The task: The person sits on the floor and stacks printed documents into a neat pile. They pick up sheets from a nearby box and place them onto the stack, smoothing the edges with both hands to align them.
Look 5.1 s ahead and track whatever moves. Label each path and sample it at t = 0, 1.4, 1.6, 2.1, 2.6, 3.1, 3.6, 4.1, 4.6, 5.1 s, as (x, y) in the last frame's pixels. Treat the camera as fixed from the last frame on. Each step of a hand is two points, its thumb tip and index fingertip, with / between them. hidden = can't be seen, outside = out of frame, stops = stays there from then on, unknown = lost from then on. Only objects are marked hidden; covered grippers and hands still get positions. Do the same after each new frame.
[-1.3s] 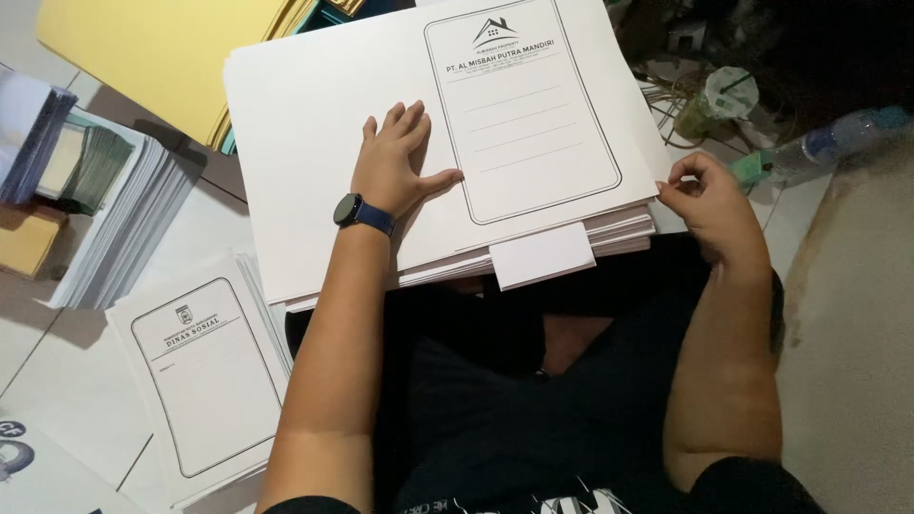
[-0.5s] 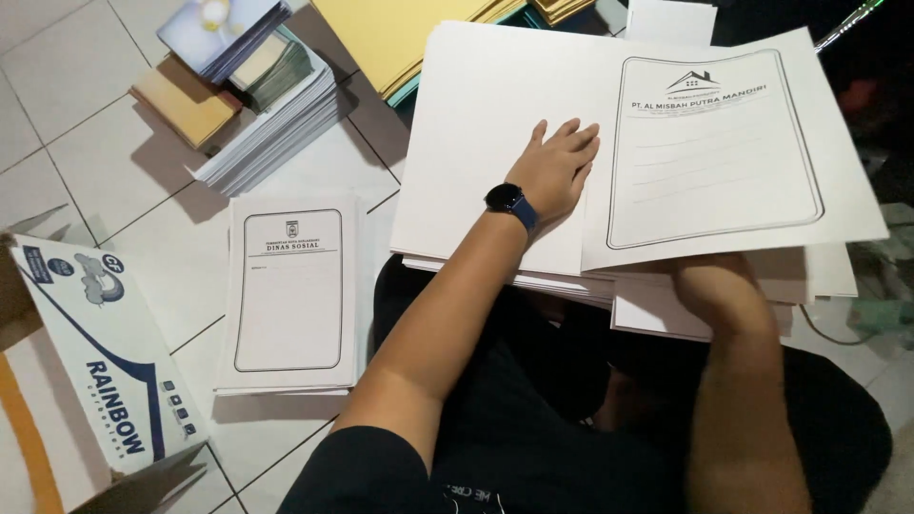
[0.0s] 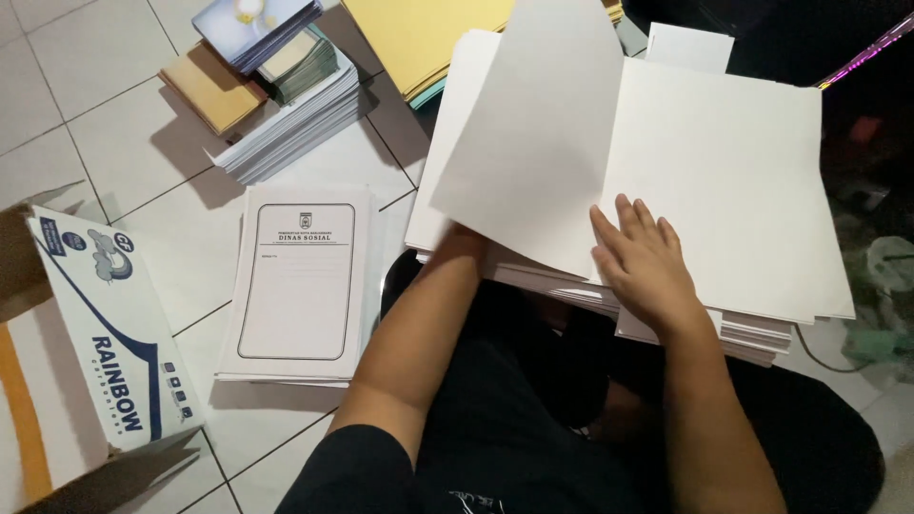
white folder with house logo: (611, 171) (616, 184) (605, 185) (601, 183) (600, 187) (612, 179) (611, 181) (599, 181) (620, 188) (635, 184)
left hand: (510, 152)/(530, 126) (573, 148)/(588, 110) (569, 150)/(581, 114) (570, 152)/(579, 117) (557, 149)/(569, 116) (633, 257)/(639, 217) (631, 128)/(618, 94) (627, 83)/(619, 56) (628, 88)/(615, 54) (607, 227)/(604, 186)
right hand: (596, 247)/(592, 215) (594, 125)/(614, 85) (585, 179)/(606, 140) (582, 125)/(602, 91) (673, 127)/(683, 95) (724, 205)/(760, 177) (733, 205)/(765, 179) (722, 123)/(761, 94) (669, 123)/(693, 95) (703, 176)/(733, 153)

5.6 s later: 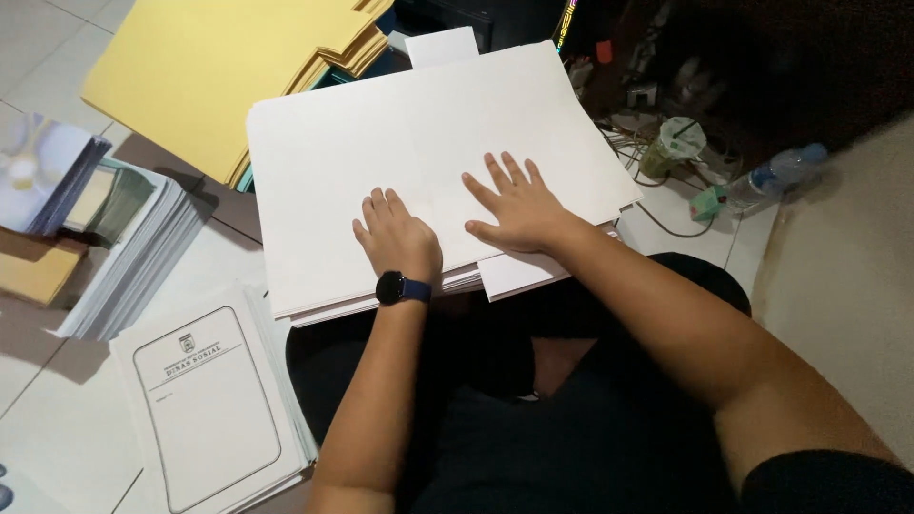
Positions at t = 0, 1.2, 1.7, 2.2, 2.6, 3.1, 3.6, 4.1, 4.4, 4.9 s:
white folder with house logo: (428, 174) (421, 191) (424, 192) (424, 205) (431, 189) (428, 169) (442, 178) (486, 132) (462, 170) (462, 170)
white Dinas Sosial folder: (207, 407) (207, 407) (207, 407) (207, 407) (207, 407) (207, 407) (207, 407) (207, 407) (207, 407) (224, 388)
left hand: (403, 226)/(388, 191) (424, 214)/(393, 193) (436, 154)/(419, 129) (413, 92)/(395, 70) (426, 138)/(408, 114) (430, 226)/(419, 196) (411, 233)/(395, 201) (318, 298)/(318, 284) (215, 412)/(188, 418) (173, 456)/(161, 478)
right hand: (463, 224)/(464, 177) (512, 146)/(543, 114) (527, 187)/(560, 150) (531, 188)/(562, 140) (526, 188)/(560, 148) (528, 192)/(558, 154) (401, 201)/(407, 158) (347, 227)/(364, 181) (276, 466)/(247, 430) (296, 466)/(269, 436)

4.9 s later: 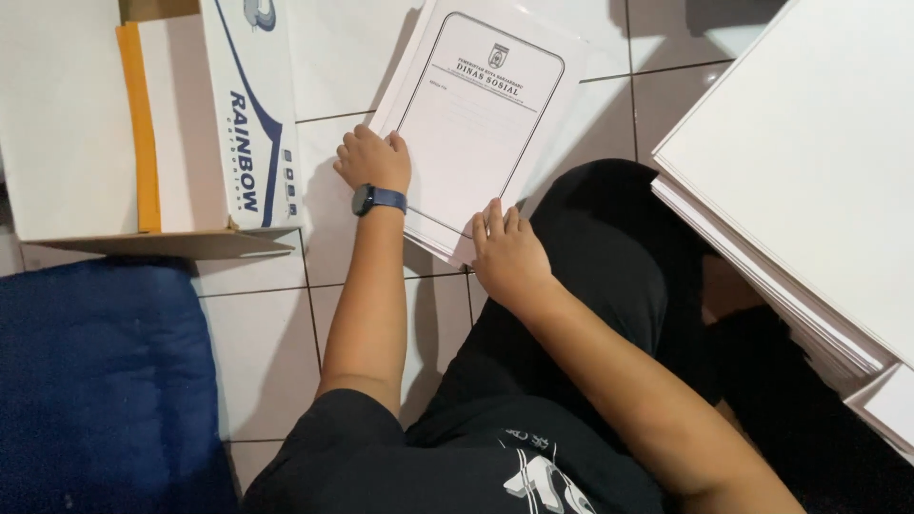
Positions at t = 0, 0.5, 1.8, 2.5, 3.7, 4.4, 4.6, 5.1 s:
white Dinas Sosial folder: (471, 128) (489, 89) outside outside outside outside outside outside
left hand: (391, 135)/(369, 140) (352, 129)/(353, 133) outside outside outside outside outside outside
right hand: (476, 266)/(479, 218) (504, 267)/(512, 209) outside outside outside outside outside outside

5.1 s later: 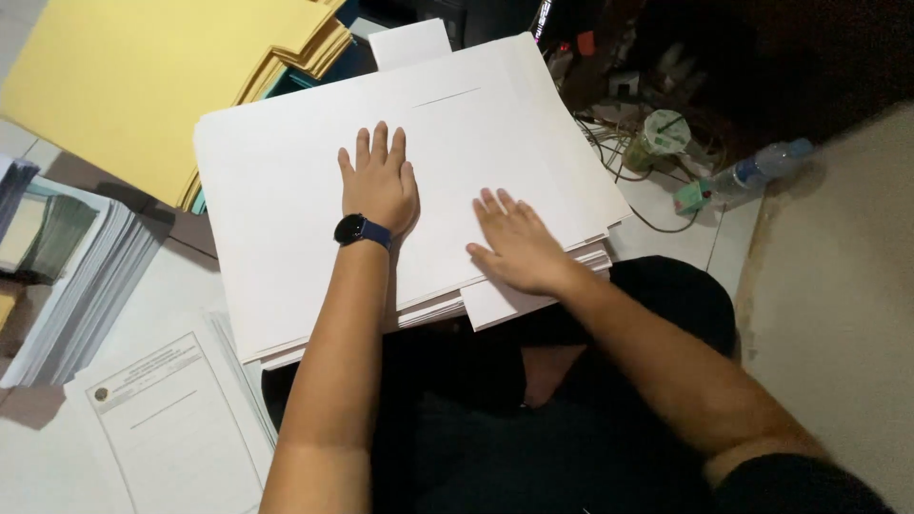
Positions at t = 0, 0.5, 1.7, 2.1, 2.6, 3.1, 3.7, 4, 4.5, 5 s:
right hand: (468, 250)/(478, 206) (517, 178)/(560, 136) (517, 254)/(508, 231) (476, 233)/(496, 230) (472, 223)/(489, 239) (465, 234)/(493, 254) (480, 261)/(502, 266) (463, 268)/(480, 275) (467, 224)/(497, 188) (429, 153)/(487, 118)

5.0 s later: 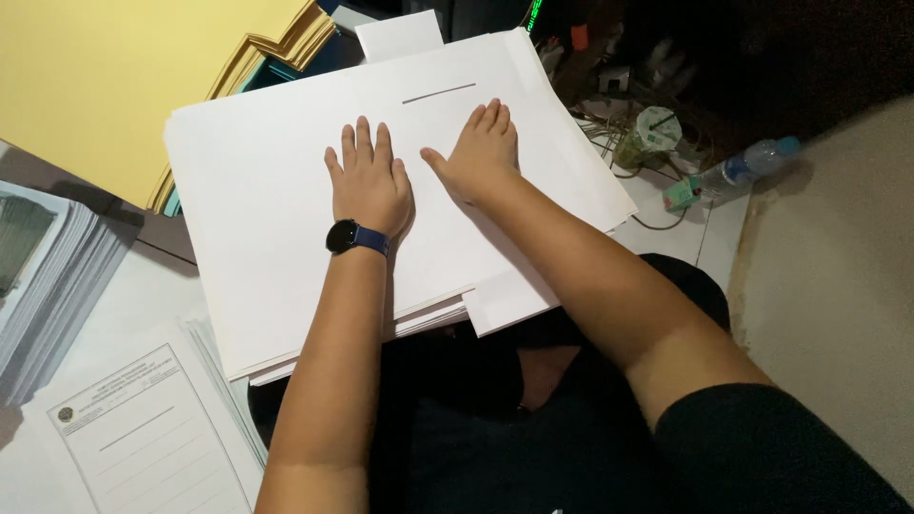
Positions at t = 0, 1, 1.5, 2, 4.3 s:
white Dinas Sosial folder: (386, 197) (406, 192) (400, 185) (404, 186) (411, 208)
left hand: (397, 160)/(383, 128) (396, 159)/(378, 123) (395, 155)/(378, 120) (352, 273)/(332, 239) (497, 384)/(489, 398)
right hand: (423, 152)/(482, 114) (392, 91)/(404, 49) (489, 274)/(498, 203) (529, 232)/(555, 182) (641, 144)/(668, 129)

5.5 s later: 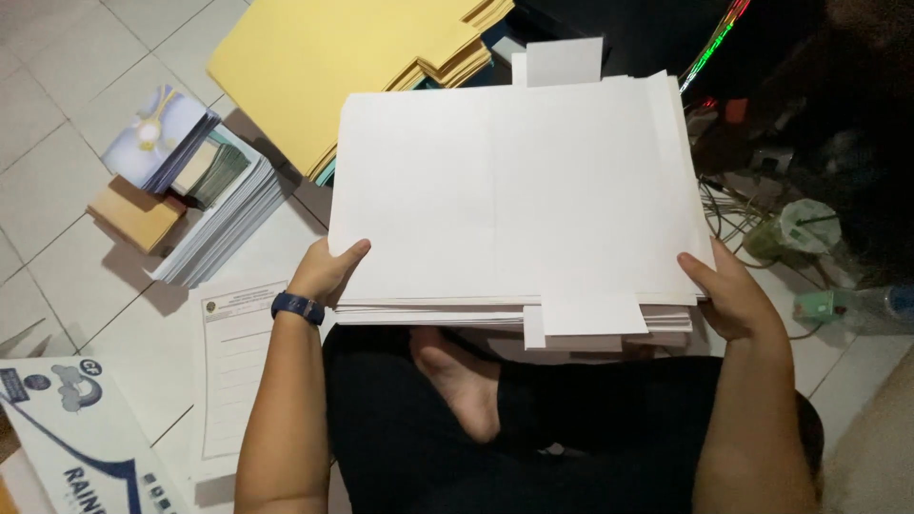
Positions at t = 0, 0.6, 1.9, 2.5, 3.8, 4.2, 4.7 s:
white Dinas Sosial folder: (510, 193) (538, 243) stops
white lined folder with round emblem: (240, 374) (240, 374) (240, 374) (240, 374) (345, 293) (598, 266) (610, 258)
large stack of opened white folders: (514, 207) (539, 267) (522, 285) (486, 383) stops
left hand: (368, 243)/(360, 245) (384, 307)/(377, 298) (427, 459)/(413, 443) (301, 464)/(313, 451) (254, 468)/(207, 459) (504, 256)/(505, 234) (525, 305)/(520, 237)
right hand: (683, 255)/(678, 229) (721, 331)/(759, 297) (709, 336)/(784, 315) (298, 458)/(274, 423) (471, 391)/(517, 334) (686, 335)/(712, 295) (717, 323)/(719, 288)

